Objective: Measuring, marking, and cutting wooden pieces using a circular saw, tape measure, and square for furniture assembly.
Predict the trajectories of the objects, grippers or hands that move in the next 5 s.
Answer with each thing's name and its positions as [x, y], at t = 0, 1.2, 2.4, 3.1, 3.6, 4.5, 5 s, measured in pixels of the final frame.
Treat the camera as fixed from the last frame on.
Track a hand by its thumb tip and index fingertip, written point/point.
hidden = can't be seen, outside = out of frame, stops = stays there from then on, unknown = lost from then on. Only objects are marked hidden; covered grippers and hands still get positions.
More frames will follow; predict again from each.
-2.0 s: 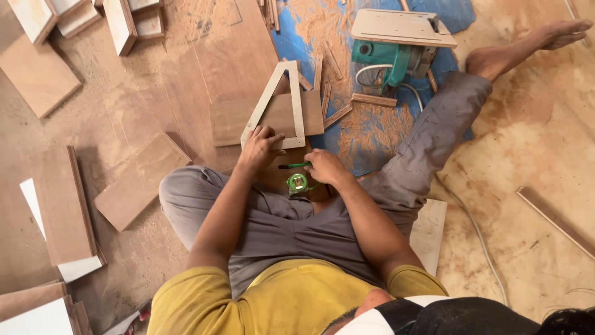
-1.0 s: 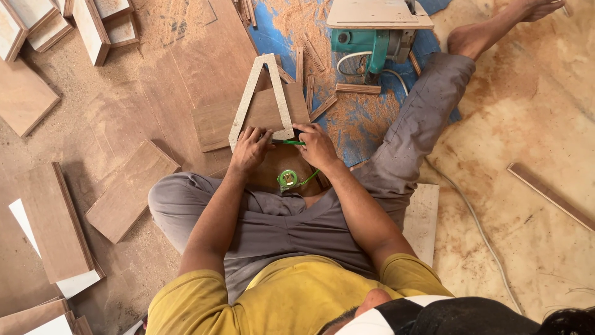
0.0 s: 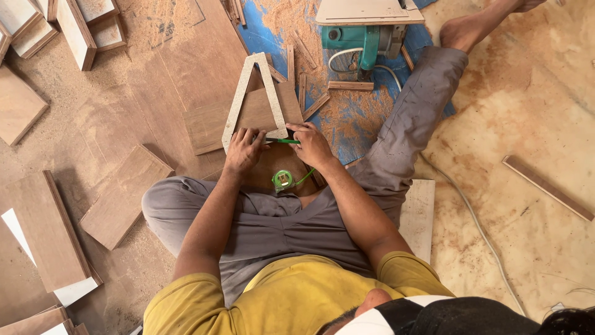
white triangular square: [256, 102] [260, 98] [260, 91] [253, 97] [255, 98] [215, 88] [203, 81]
green pencil: [283, 140] [281, 138] [298, 111] [297, 109] [264, 160] [228, 208] [228, 208]
teal circular saw: [365, 34] [365, 34] [365, 34] [365, 34] [365, 34] [365, 34] [346, 45]
left hand: [268, 147]/[264, 131] [266, 149]/[265, 87] [269, 149]/[265, 84] [262, 146]/[258, 88] [265, 148]/[260, 90] [233, 138]/[208, 75] [233, 138]/[218, 81]
right hand: [292, 146]/[300, 146] [292, 143]/[301, 143] [288, 129]/[291, 119] [285, 129]/[292, 128] [278, 172]/[283, 164] [277, 85]/[275, 89] [55, 136]/[49, 136]

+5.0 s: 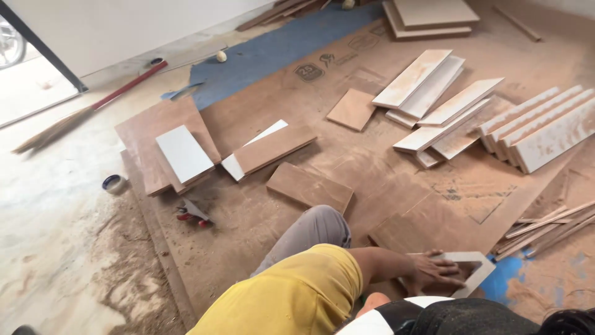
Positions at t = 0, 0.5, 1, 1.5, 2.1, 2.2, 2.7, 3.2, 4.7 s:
white triangular square: [460, 274] [453, 281] [457, 269] [423, 252] [427, 267] [428, 267] [426, 268] [429, 272] [423, 268]
left hand: [413, 303]/[466, 287] [413, 302]/[463, 294] [410, 292]/[466, 272] [389, 279]/[441, 255] [389, 294]/[445, 273] [388, 294]/[444, 274] [388, 296]/[444, 275] [388, 299]/[443, 280] [389, 296]/[441, 274]
right hand: [411, 194]/[410, 191] [468, 228]/[469, 217] [481, 274]/[491, 259] outside outside outside outside outside/[495, 331] outside

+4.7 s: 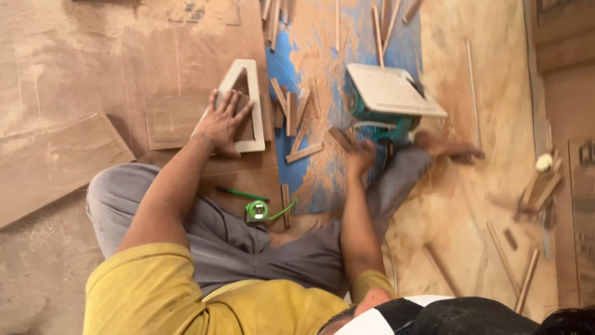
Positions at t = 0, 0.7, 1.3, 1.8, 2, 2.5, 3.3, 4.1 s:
white triangular square: [235, 109] [228, 98] [233, 99] [253, 128] [256, 127] [283, 133] [175, 77] [175, 77]
green tape measure: [257, 211] [257, 211] [257, 211] [257, 211] [257, 211] [257, 211] [256, 216] [269, 198]
bunch of plywood scraps: [342, 141] [290, 96] [287, 50] stops
left hand: [237, 160]/[252, 102] [239, 159]/[244, 98] [242, 155]/[247, 97] [241, 169]/[263, 120] [242, 167]/[261, 142] [254, 163]/[267, 159] [203, 140]/[197, 137] [266, 191]/[262, 188]
right hand: [361, 145]/[362, 140] [285, 113]/[294, 116] [302, 152]/[301, 149] [339, 197]/[338, 195] [340, 189]/[340, 187] [337, 189]/[334, 190] [253, 225]/[254, 197] [273, 205]/[269, 179]

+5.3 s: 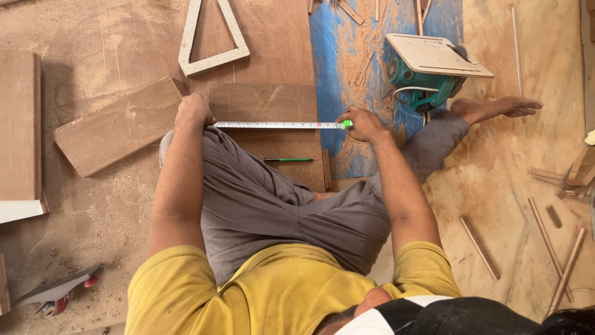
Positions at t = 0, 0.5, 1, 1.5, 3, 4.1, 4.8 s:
green tape measure: [346, 124] [346, 101] [342, 96] [344, 98] [272, 181] stops
brown plywood board: [260, 104] [260, 104] [260, 104] [260, 104] [238, 113] [237, 115] [223, 99]
short plywood strip: [326, 168] [326, 168] [326, 168] [326, 168] [315, 154] [278, 136] [300, 117]
left hand: [215, 122]/[201, 106] [206, 94]/[202, 92] [209, 96]/[202, 97] [210, 94]/[201, 98] [226, 133]/[216, 83] [215, 125]/[213, 90] [209, 93]/[187, 35]
right hand: [350, 132]/[338, 124] [346, 109]/[338, 102] [345, 108]/[337, 98] [342, 113]/[335, 102] [317, 155]/[321, 151] [285, 138]/[279, 134] [330, 172]/[335, 167]

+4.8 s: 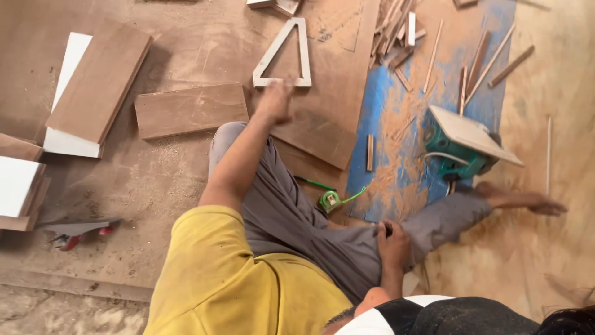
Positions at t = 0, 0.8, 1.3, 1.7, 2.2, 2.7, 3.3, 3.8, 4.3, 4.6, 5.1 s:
brown plywood board: [309, 133] [309, 133] [314, 141] [310, 117] [311, 155] [314, 161] [325, 161] [325, 161] [323, 160] [324, 161] hidden
plywood board with one white face: [192, 110] [192, 114] [212, 114] [259, 103] [316, 133] [323, 140] [334, 141] [335, 142] [334, 141] [335, 141] [340, 144]
left hand: [299, 128]/[301, 83] [193, 126]/[128, 109] [180, 111]/[144, 99] [253, 92]/[235, 67] [286, 126]/[273, 119] [282, 143]/[272, 128] [283, 144]/[284, 136] [284, 144]/[285, 136] [284, 145]/[287, 123] [284, 144]/[287, 124] [299, 147]/[290, 136]
right hand: [382, 223]/[387, 221] [366, 209]/[374, 207] [340, 160]/[357, 159] [335, 123]/[344, 111] [347, 155]/[369, 154] [347, 178]/[356, 163] [362, 175]/[365, 176] [359, 175]/[369, 170] [363, 175]/[366, 172] [364, 175]/[367, 172] [372, 171]/[387, 168]

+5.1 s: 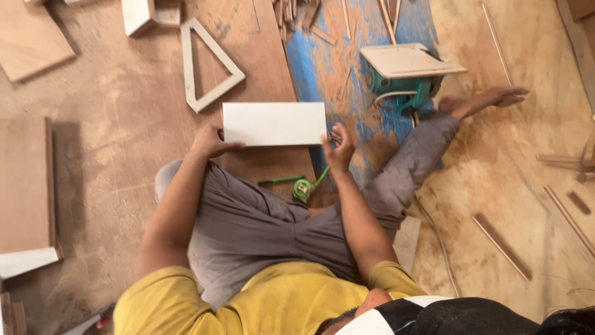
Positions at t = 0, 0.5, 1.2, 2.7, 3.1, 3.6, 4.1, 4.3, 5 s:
plywood board with one white face: [274, 124] [278, 129] [276, 129] [271, 97] [271, 107] [265, 105] stops
left hand: [238, 143]/[224, 135] [234, 119]/[222, 120] [233, 120]/[213, 119] [213, 91]/[213, 87] [234, 104]/[224, 85] [224, 136]/[224, 78] [225, 133]/[228, 73] [224, 133]/[227, 74] [228, 95]/[216, 81]
right hand: [322, 133]/[336, 123] [322, 120]/[330, 117] [324, 119]/[332, 117] [317, 83]/[324, 81] [313, 91]/[312, 76] [311, 129]/[300, 75] [313, 127]/[301, 72] [312, 127]/[301, 72] [301, 105]/[309, 82]

